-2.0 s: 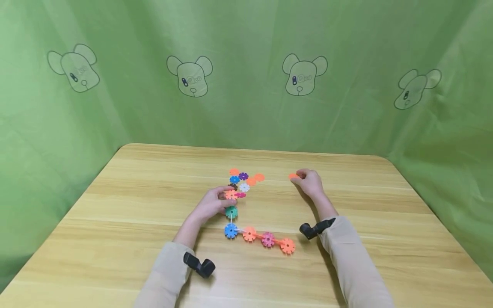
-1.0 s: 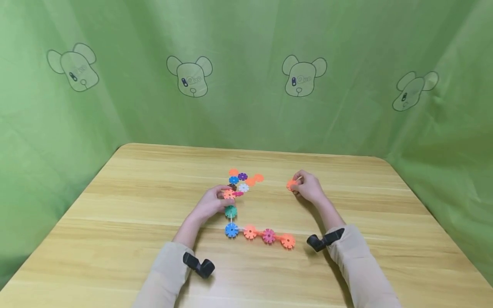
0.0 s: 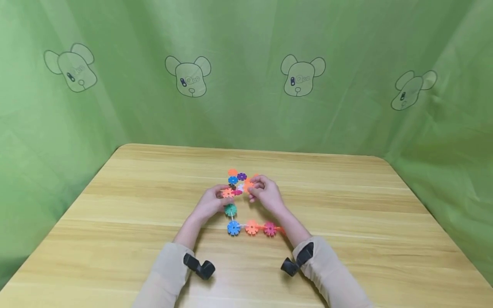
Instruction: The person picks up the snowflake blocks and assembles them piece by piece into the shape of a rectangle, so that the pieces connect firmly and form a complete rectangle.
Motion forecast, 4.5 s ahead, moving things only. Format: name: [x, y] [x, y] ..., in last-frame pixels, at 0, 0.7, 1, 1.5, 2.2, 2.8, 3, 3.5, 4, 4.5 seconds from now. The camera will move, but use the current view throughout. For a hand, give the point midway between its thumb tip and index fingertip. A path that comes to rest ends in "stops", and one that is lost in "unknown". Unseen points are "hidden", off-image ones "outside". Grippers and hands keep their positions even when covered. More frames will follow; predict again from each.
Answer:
multicolored snowflake block chain: [234, 228] [233, 229] [233, 229] [232, 230] [232, 232] [232, 232] [232, 232] [231, 235] [229, 238] [225, 236]
orange snowflake block: [249, 187] [249, 191] [248, 192] [246, 193] [246, 194] [246, 194] [245, 194] [241, 195] [239, 198] [236, 197]
right hand: [261, 185] [263, 189] [262, 189] [260, 190] [260, 190] [260, 190] [259, 191] [256, 192] [255, 194] [270, 182]

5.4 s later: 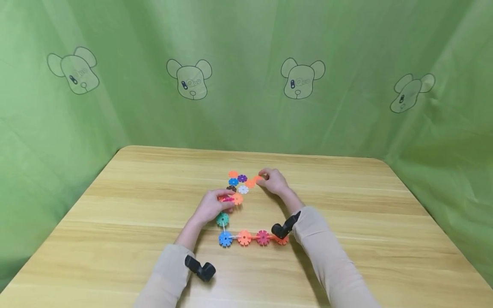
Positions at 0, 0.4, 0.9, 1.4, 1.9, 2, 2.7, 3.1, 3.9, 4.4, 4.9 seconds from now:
orange snowflake block: [259, 179] [261, 182] [267, 188] [256, 197] [249, 197] [248, 198] [249, 198] [249, 199] [248, 200] stops
right hand: [270, 177] [272, 181] [278, 186] [268, 195] [262, 197] [262, 198] [262, 201] [262, 202] [260, 203] [269, 187] [266, 178]

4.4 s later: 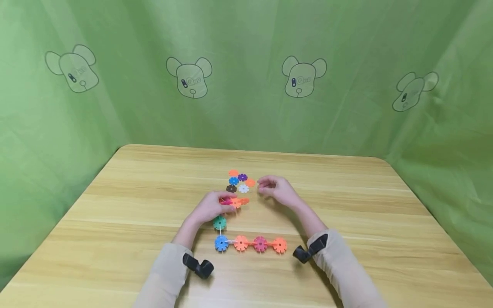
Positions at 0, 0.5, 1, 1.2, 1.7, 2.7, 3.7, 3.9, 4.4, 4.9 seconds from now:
orange snowflake block: [250, 182] [250, 182] [250, 182] [252, 183] [257, 186] [260, 200] [254, 201] stops
right hand: [270, 186] [266, 178] [262, 181] [264, 183] [268, 185] [272, 198] [266, 197] stops

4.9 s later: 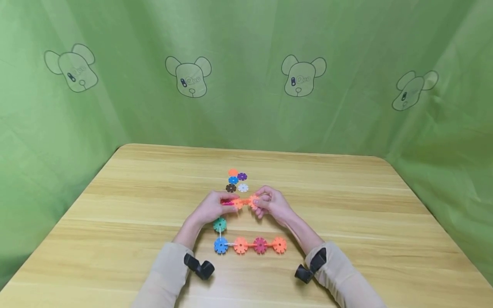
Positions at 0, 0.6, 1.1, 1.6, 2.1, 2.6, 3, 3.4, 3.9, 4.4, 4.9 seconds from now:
multicolored snowflake block chain: [221, 246] [222, 246] [224, 250] [230, 255] [226, 254] stops
orange snowflake block: [253, 202] [252, 201] [248, 203] [240, 201] [235, 199] stops
white snowflake block: [243, 187] [243, 187] [243, 187] [243, 187] [243, 187] [243, 187] [242, 188] [245, 188] [248, 192] [248, 196] [247, 197]
right hand: [266, 198] [264, 198] [261, 199] [255, 199] [259, 190] [258, 183] [255, 186] [257, 188] [262, 190] [261, 194] [260, 195]

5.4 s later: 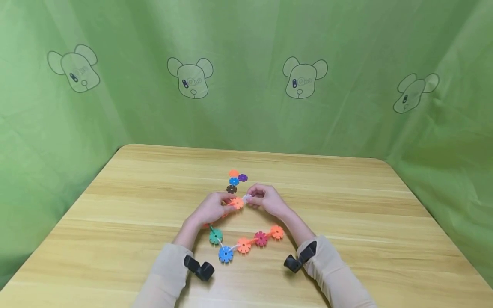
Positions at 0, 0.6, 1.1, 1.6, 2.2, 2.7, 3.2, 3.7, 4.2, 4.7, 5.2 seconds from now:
purple snowflake block: [243, 177] [243, 177] [243, 177] [243, 177] [243, 177] [243, 177] [243, 177] [243, 178] [249, 181] [254, 186] [253, 192]
right hand: [259, 198] [259, 198] [258, 201] [257, 199] [259, 197] [264, 178] [258, 174] [254, 177] [261, 181] [265, 184] [265, 190]

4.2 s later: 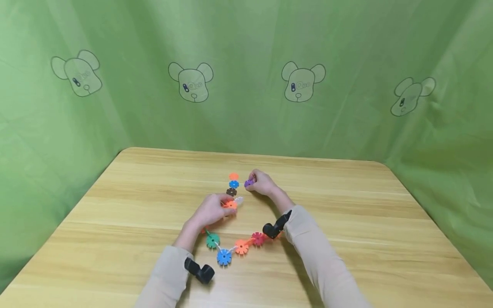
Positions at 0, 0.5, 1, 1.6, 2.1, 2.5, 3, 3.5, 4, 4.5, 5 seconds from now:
multicolored snowflake block chain: [224, 258] [224, 258] [224, 257] [224, 257] [223, 256] [224, 257] [224, 257] [227, 263] [234, 267] [250, 273] [252, 269]
orange snowflake block: hidden hidden hidden hidden hidden hidden hidden hidden [218, 224] [222, 234] [219, 233]
orange snowflake block: [231, 205] [231, 205] [231, 206] [231, 206] [231, 206] [231, 206] [232, 207] [232, 207] [230, 213] [229, 217] [225, 216]
white snowflake block: [239, 200] [239, 200] [239, 200] [239, 200] [239, 201] [239, 201] [240, 202] [239, 202] [236, 204] [233, 209] [228, 209]
purple snowflake block: [249, 183] [253, 188] [253, 194] [249, 196] [248, 197] [248, 198] [247, 199] [245, 198] [241, 199] [236, 202] [230, 201]
right hand: [260, 184] [265, 187] [264, 192] [261, 194] [260, 195] [259, 197] [259, 198] [257, 196] [256, 197] [251, 198] [257, 187]

